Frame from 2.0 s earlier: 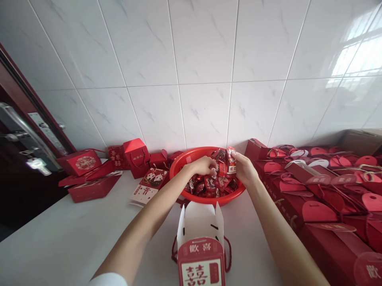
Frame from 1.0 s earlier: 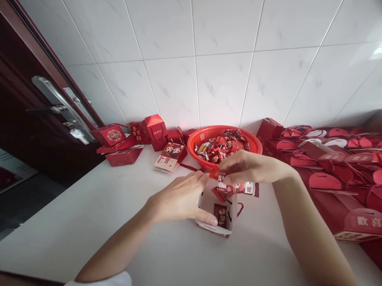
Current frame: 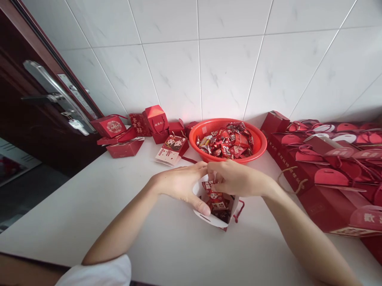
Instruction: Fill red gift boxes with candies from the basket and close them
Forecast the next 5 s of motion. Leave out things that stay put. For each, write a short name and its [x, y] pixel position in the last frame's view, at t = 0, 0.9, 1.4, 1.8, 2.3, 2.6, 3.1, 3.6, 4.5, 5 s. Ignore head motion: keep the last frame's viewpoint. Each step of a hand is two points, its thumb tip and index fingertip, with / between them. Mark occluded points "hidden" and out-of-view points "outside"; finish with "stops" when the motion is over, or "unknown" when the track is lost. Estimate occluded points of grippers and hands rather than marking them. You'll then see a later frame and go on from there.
red gift box with white double-happiness label: [217, 205] [221, 205] [220, 203] [218, 206] [217, 207] [217, 207] [217, 204] [218, 204] [230, 198] [226, 202]
handful of red wrapped candies: [215, 195] [222, 205] [225, 204] [225, 204] hidden hidden hidden hidden hidden hidden
left hand: [210, 217]/[220, 174] [213, 216]/[216, 169] [215, 209]/[217, 163] [221, 205]/[228, 173] [218, 223]/[217, 194] [218, 202]/[214, 193] [217, 201]/[223, 170] [219, 200]/[215, 195] [217, 173]/[221, 163] [232, 184]/[238, 155]
right hand: [215, 186]/[211, 184] [228, 190]/[224, 202] unknown

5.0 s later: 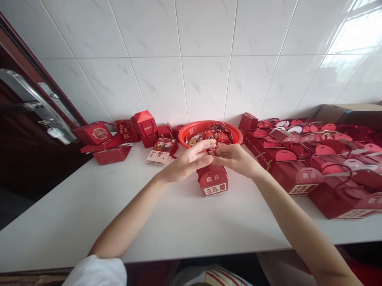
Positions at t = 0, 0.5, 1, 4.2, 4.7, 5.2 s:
red gift box with white double-happiness label: [213, 179] [212, 174] [221, 176] hidden hidden hidden
red gift box with round gold emblem: [145, 128] [145, 128] [145, 128] [145, 128] [145, 130] [196, 130]
left hand: [214, 156]/[219, 141] [218, 168]/[212, 141] [226, 170]/[221, 167] [221, 170]/[219, 173] [146, 118]/[142, 113] [186, 127]/[184, 128]
right hand: [209, 159]/[218, 164] [211, 151]/[219, 155] [221, 160]/[230, 160] [232, 186]/[228, 190] unknown

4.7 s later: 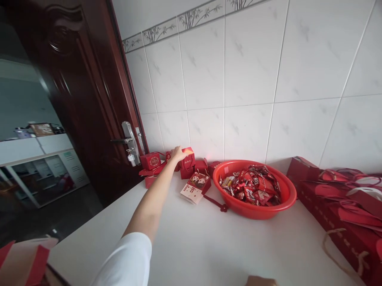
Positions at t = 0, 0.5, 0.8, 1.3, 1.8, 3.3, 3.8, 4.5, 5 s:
red gift box with round gold emblem: [187, 163] [238, 178] [288, 259] [287, 275] [257, 260] [245, 266] [247, 268] [253, 242] [252, 243]
left hand: [189, 153]/[187, 149] [226, 177]/[224, 177] [277, 260]/[277, 274] [285, 285]/[279, 285] [253, 268]/[246, 259] [247, 279]/[253, 225] outside/[249, 219] [245, 234]/[247, 208] [259, 171]/[265, 166]

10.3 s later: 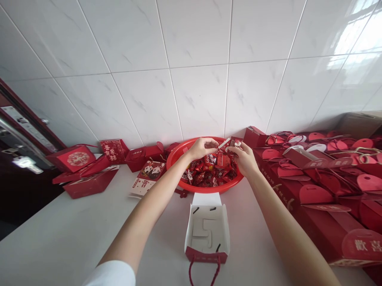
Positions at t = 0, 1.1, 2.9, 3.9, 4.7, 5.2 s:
red gift box with round gold emblem: [207, 234] [207, 234] [208, 236] [208, 245] [216, 241] [222, 241]
handful of red wrapped candies: [230, 145] [231, 146] [199, 208] [204, 254] [204, 254] hidden
left hand: [220, 151]/[219, 148] [205, 175]/[213, 171] [191, 213]/[196, 217] outside/[199, 217] [206, 279]/[198, 237] [199, 253]/[200, 239]
right hand: [228, 147]/[230, 144] [229, 148]/[232, 147] [205, 204]/[215, 200] [205, 236]/[192, 223] [239, 248]/[235, 228] [239, 238]/[241, 220]

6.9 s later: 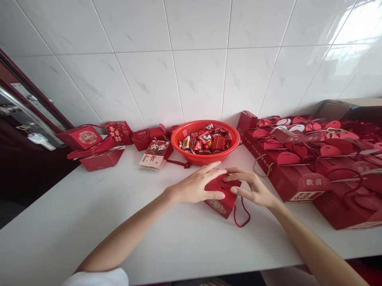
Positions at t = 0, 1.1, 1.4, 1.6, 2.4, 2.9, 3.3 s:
red gift box with round gold emblem: [222, 195] [221, 185] [219, 191] [218, 193] [205, 198] [220, 193] [223, 192]
left hand: [226, 197]/[228, 172] [209, 175]/[218, 165] [204, 159]/[208, 153] [201, 154]/[216, 148] [210, 183]/[220, 147] [225, 184]/[221, 156] [226, 187]/[219, 179]
right hand: [230, 189]/[223, 183] [237, 161]/[237, 154] [230, 160]/[230, 155] [213, 170]/[215, 159] [207, 174]/[201, 166] [221, 166]/[221, 164] [220, 185]/[216, 180]

